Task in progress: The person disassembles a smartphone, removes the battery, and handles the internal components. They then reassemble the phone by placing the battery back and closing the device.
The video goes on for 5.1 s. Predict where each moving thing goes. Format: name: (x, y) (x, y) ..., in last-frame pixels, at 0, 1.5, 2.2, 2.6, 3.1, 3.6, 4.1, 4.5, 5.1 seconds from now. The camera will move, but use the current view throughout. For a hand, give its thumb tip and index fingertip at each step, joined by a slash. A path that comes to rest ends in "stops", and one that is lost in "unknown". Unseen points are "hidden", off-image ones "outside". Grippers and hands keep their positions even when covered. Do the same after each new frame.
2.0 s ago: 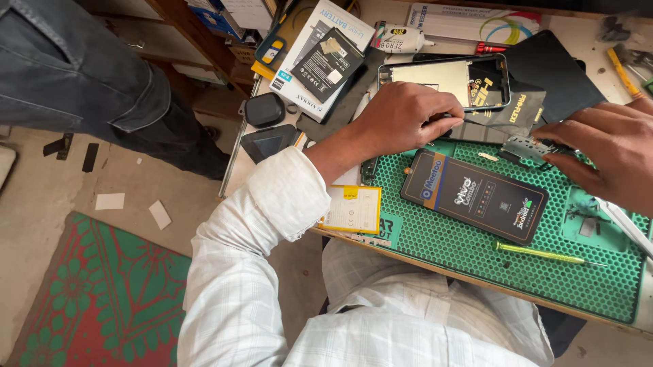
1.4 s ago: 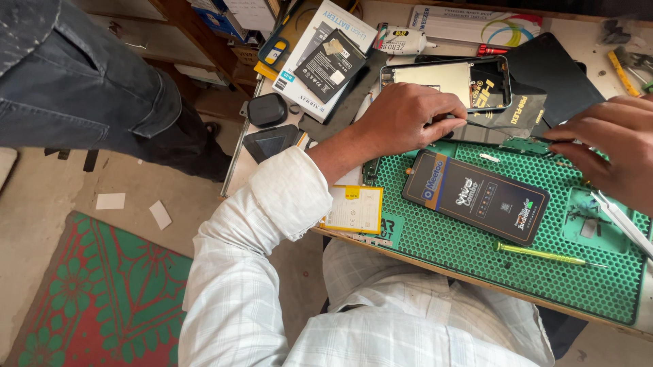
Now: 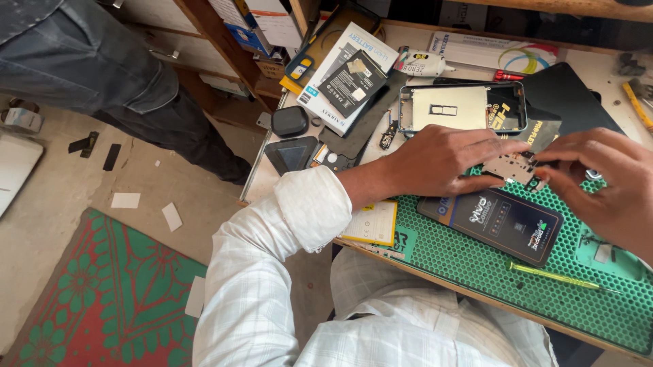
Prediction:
silver and black motherboard cover plate: (513, 168) (522, 168) (538, 196) (545, 213) (562, 214) (562, 205) (581, 213) (567, 221) (561, 229)
left hand: (505, 188)/(536, 141) (508, 175)/(503, 159) (526, 232)/(554, 162) (533, 244)/(562, 196) (550, 239)/(557, 194) (548, 238)/(574, 185) (559, 216)/(561, 198) (557, 220)/(543, 205) (556, 227)/(530, 216)
right hand: (538, 178)/(540, 155) (538, 188)/(546, 170) (572, 214)/(570, 190) (574, 228)/(573, 202) (578, 246)/(592, 200) (574, 240)/(602, 193) (593, 228)/(606, 215) (586, 232)/(599, 221) (583, 234)/(589, 223)

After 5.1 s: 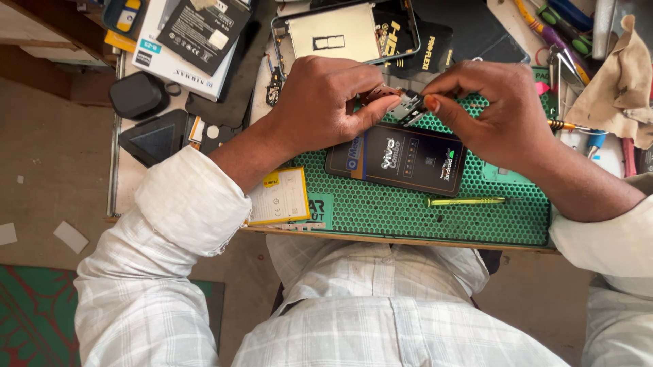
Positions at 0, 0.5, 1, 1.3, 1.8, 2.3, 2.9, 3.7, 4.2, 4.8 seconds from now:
silver and black motherboard cover plate: (405, 106) (406, 105) (411, 99) (410, 94) (413, 69) (411, 71) (408, 77) (425, 67) (479, 28) (485, 18)
left hand: (398, 103)/(375, 99) (398, 103)/(386, 91) (402, 94)/(395, 77) (403, 93)/(402, 64) (399, 98)/(414, 24) (401, 102)/(409, 25) (400, 107)/(408, 33) (411, 97)/(425, 23) (405, 73)/(405, 47) (407, 124)/(416, 81)
right hand: (425, 106)/(429, 93) (429, 107)/(427, 97) (433, 105)/(433, 95) (434, 104)/(432, 97) (445, 75)/(442, 75) (437, 87)/(435, 62) (431, 93)/(427, 75) (441, 89)/(450, 60) (511, 19)/(503, 10) (461, 121)/(466, 77)

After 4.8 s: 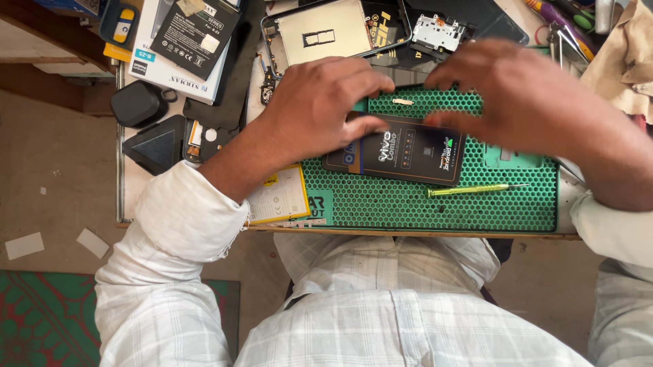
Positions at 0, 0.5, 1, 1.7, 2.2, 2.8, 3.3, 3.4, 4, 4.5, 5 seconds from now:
smartphone with Vivo Combo screen film: (393, 149) (393, 148) (396, 152) (410, 85) (409, 88) (413, 100) (412, 101) (411, 102) (413, 100) (421, 78) (423, 91)
left hand: (381, 131)/(385, 89) (371, 178)/(384, 109) (375, 172)/(382, 114) (382, 93)/(379, 67) (378, 103)/(382, 69) (384, 110)/(384, 83) (387, 115)/(384, 88) (384, 116)/(382, 92) (384, 115)/(380, 87) (374, 84)/(366, 56) (380, 86)/(372, 60)
right hand: (435, 125)/(437, 80) (411, 186)/(408, 108) (407, 175)/(422, 119) (428, 104)/(455, 76) (418, 103)/(438, 73) (425, 114)/(441, 88) (421, 119)/(442, 91) (417, 119)/(439, 93) (421, 117)/(439, 86) (445, 80)/(470, 55) (448, 90)/(484, 79)

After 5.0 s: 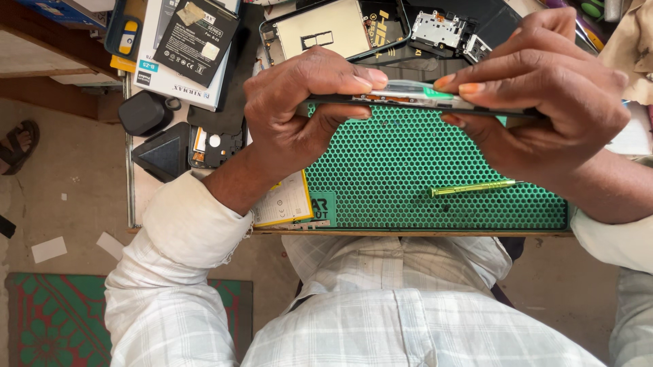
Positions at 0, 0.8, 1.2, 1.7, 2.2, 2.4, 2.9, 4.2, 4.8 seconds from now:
smartphone with Vivo Combo screen film: (420, 102) (422, 112) (424, 115) (424, 121) (423, 114) (421, 110) (418, 110) (419, 95) (414, 88)
left hand: (370, 109)/(362, 85) (368, 118)/(364, 91) (369, 124)/(366, 94) (370, 132)/(369, 102) (361, 121)/(363, 85) (351, 114)/(353, 79) (348, 110)/(356, 81) (357, 90)/(349, 64) (356, 69)/(350, 50)
right hand: (440, 108)/(474, 98) (439, 119)/(476, 107) (437, 124)/(471, 111) (438, 130)/(477, 120) (442, 123)/(481, 111) (441, 121)/(483, 112) (442, 125)/(480, 121) (449, 115)/(483, 77) (461, 75)/(468, 63)

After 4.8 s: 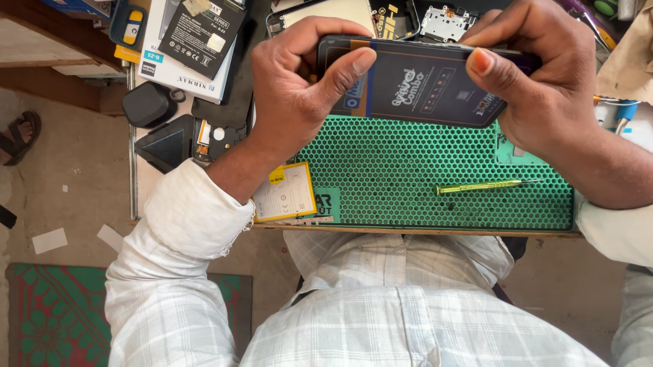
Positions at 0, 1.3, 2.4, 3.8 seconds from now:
smartphone with Vivo Combo screen film: (426, 82) (427, 81) (416, 89) (422, 103)
left hand: (368, 61)/(363, 41) (371, 82)/(366, 59) (369, 62)/(361, 44) (386, 94)/(365, 64)
right hand: (475, 68)/(482, 56) (434, 98)/(459, 71) (453, 77)/(446, 59) (444, 138)/(442, 132)

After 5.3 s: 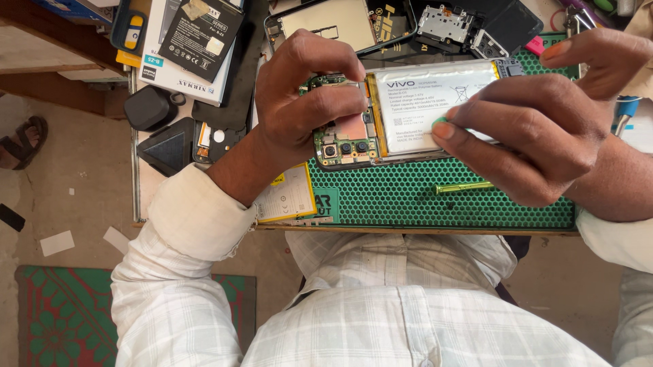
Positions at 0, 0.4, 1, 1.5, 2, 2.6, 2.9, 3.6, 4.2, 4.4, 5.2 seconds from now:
smartphone with Vivo Combo screen film: (420, 113) (420, 115) (433, 74) (420, 75) (418, 75) (417, 78) (419, 79) (413, 83) stops
left hand: (382, 129)/(361, 101) (382, 122)/(361, 100) (398, 91)/(372, 58) (383, 59)/(378, 46) (382, 58)/(376, 47) (386, 62)/(374, 57) (386, 68)/(377, 48) (393, 76)/(373, 47) (393, 77)/(374, 48) (392, 74)/(366, 43) (392, 72)/(371, 37)
right hand: (444, 147)/(439, 130) (446, 147)/(437, 130) (443, 92)/(466, 61) (447, 74)/(442, 56) (440, 75)/(441, 57) (435, 76)/(443, 55) (434, 75)/(441, 56) (431, 80)/(438, 59) (428, 81)/(435, 63) (426, 82)/(436, 63) (433, 79)/(436, 61)

